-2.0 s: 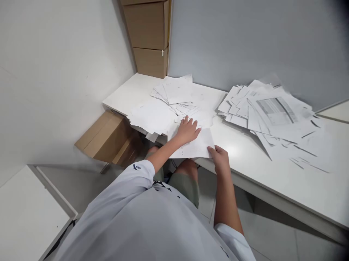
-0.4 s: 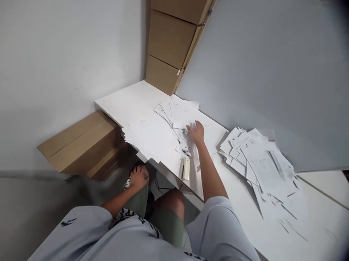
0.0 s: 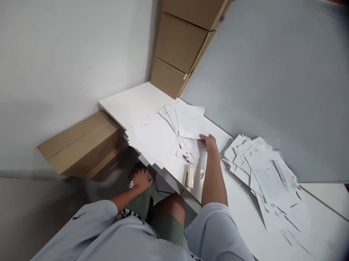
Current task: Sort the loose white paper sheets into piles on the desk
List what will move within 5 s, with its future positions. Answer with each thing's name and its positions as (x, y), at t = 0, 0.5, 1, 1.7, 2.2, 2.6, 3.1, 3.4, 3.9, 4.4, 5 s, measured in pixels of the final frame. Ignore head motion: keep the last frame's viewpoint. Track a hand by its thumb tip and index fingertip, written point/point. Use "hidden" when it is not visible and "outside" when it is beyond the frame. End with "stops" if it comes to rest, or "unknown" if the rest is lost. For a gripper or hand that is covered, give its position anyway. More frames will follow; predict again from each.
white printed form sheet: (191, 122) (215, 142) (263, 215) outside outside outside (267, 260) (261, 251) (258, 248) (258, 243) (258, 235)
blank white paper sheet: hidden (198, 139) (222, 192) (241, 208) (240, 208) (231, 175) (173, 128) (165, 136) (167, 137) (169, 136) (226, 158)
left hand: (151, 179)/(148, 171) (152, 179)/(150, 170) (154, 178)/(152, 171) (228, 235)/(238, 227) (231, 240)/(239, 229) (239, 185)/(253, 192) (168, 136)/(172, 130) (163, 151)/(165, 144) (163, 154)/(165, 143) (165, 150)/(166, 146) (225, 181)/(219, 178)
right hand: (199, 135)/(203, 134) (219, 153)/(223, 155) (247, 235)/(252, 239) outside outside outside outside outside outside outside outside/(250, 258)

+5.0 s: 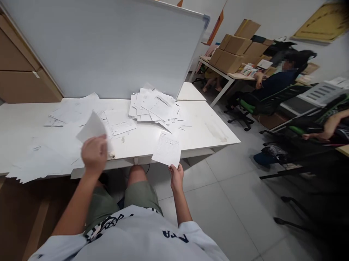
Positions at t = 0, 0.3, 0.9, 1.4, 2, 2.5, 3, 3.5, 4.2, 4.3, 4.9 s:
white printed form sheet: (167, 149) (153, 157) (158, 151) hidden hidden hidden hidden hidden hidden hidden hidden
blank white paper sheet: (93, 130) (170, 145) (175, 157) (164, 155) (155, 164) (146, 172) (154, 170) (146, 171) (155, 140) (153, 143) (134, 181)
left hand: (105, 144)/(108, 144) (173, 168)/(174, 169) (165, 170)/(175, 169) (138, 162)/(139, 156) (140, 165)/(137, 162) (133, 177)/(135, 182) (142, 185)/(144, 187) (128, 175)/(130, 171) (134, 146)/(133, 141) (134, 147)/(134, 142) (105, 185)/(100, 179)
right hand: (172, 165)/(175, 163) (170, 170)/(173, 167) (173, 174)/(173, 168) (186, 172)/(183, 162) (185, 167)/(174, 160) (167, 171)/(167, 165) (171, 173)/(171, 168) (161, 176)/(160, 168) (168, 137)/(168, 133) (168, 137)/(168, 134) (144, 165)/(146, 159)

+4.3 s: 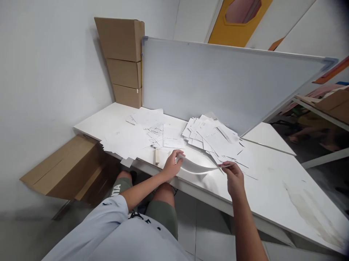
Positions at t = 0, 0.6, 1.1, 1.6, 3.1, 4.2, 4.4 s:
blank white paper sheet: (198, 166) (167, 191) (168, 179) (167, 169) (204, 134) stops
left hand: (182, 160)/(183, 155) (144, 177)/(143, 170) (149, 171)/(151, 161) (159, 154)/(162, 149) (113, 177)/(115, 174) (138, 152)/(139, 150) (138, 152)/(139, 150)
right hand: (221, 169)/(223, 166) (182, 182)/(185, 178) (181, 170)/(182, 164) (180, 164)/(178, 162) unknown

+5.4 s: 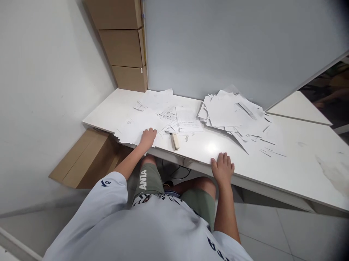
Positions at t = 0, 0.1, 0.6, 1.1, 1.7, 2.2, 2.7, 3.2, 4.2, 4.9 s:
thin set of white sheets: (150, 125) (149, 125) (149, 124) (149, 129) (225, 141) (222, 140) (212, 158) (185, 163) (183, 155) (215, 131)
left hand: (150, 136)/(153, 134) (149, 135)/(153, 133) (164, 131)/(162, 123) (152, 127)/(162, 117) (208, 149)/(204, 147) (198, 138)/(195, 135) (182, 151)/(175, 144) (161, 156)/(155, 145) (187, 140)/(190, 138) (148, 149)/(142, 141)
right hand: (214, 159)/(220, 153) (213, 159)/(220, 153) (213, 159)/(220, 153) (213, 159)/(220, 153) (253, 157)/(269, 147) (241, 143)/(237, 139) (229, 158)/(228, 160) (202, 161)/(200, 161) (198, 152)/(196, 151) unknown

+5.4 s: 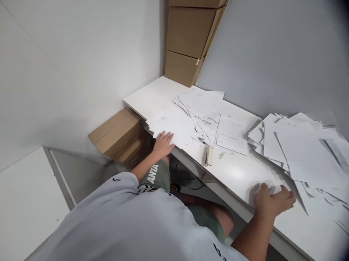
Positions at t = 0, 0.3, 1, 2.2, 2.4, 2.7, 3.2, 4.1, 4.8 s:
thin set of white sheets: (177, 128) (178, 131) (175, 136) (187, 152) (188, 154) (198, 167) (292, 200) (207, 181) (216, 168)
left hand: (174, 145)/(174, 136) (168, 139)/(169, 132) (161, 144)/(164, 142) (173, 162)/(171, 150) (171, 165)/(172, 153) (170, 152)/(166, 140) (240, 168)/(239, 163) (180, 169)/(177, 159) (219, 156)/(224, 154)
right hand: (264, 185)/(283, 185) (262, 193)/(273, 186) (179, 155)/(179, 146) (179, 171)/(173, 159) (179, 171)/(173, 161) (210, 183)/(209, 178) (302, 212)/(311, 215) (219, 189)/(220, 182) (221, 179)/(223, 176)

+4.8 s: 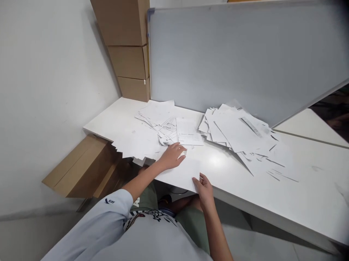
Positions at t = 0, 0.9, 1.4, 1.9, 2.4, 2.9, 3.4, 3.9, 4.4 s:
thin set of white sheets: (180, 170) (210, 147) (227, 134) stops
white sheets with small stamp mark: (135, 139) (135, 139) (135, 139) (131, 146) (131, 154) (128, 151) (131, 153) (198, 163) (222, 168)
left hand: (183, 158)/(187, 154) (156, 147)/(160, 142) (130, 169)/(130, 158) (124, 155)/(125, 160) (120, 164)/(123, 167) (115, 157)/(105, 151) (118, 165)/(118, 156) (170, 167)/(171, 165) (197, 159)/(198, 152)

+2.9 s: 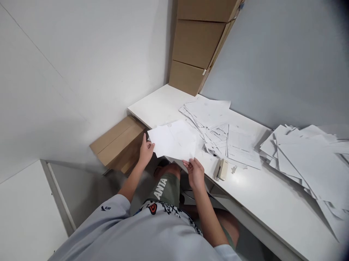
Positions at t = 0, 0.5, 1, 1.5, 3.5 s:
white sheets with small stamp mark: (173, 142) (180, 147) (268, 190) (297, 206) (226, 182)
left hand: (154, 142)/(144, 132) (162, 154)/(160, 143) (222, 177)/(221, 174) (256, 179)/(260, 172) (202, 163)/(203, 154)
right hand: (189, 156)/(192, 159) (204, 161)/(202, 157) (279, 204)/(281, 200) outside/(343, 218) (243, 201)/(251, 191)

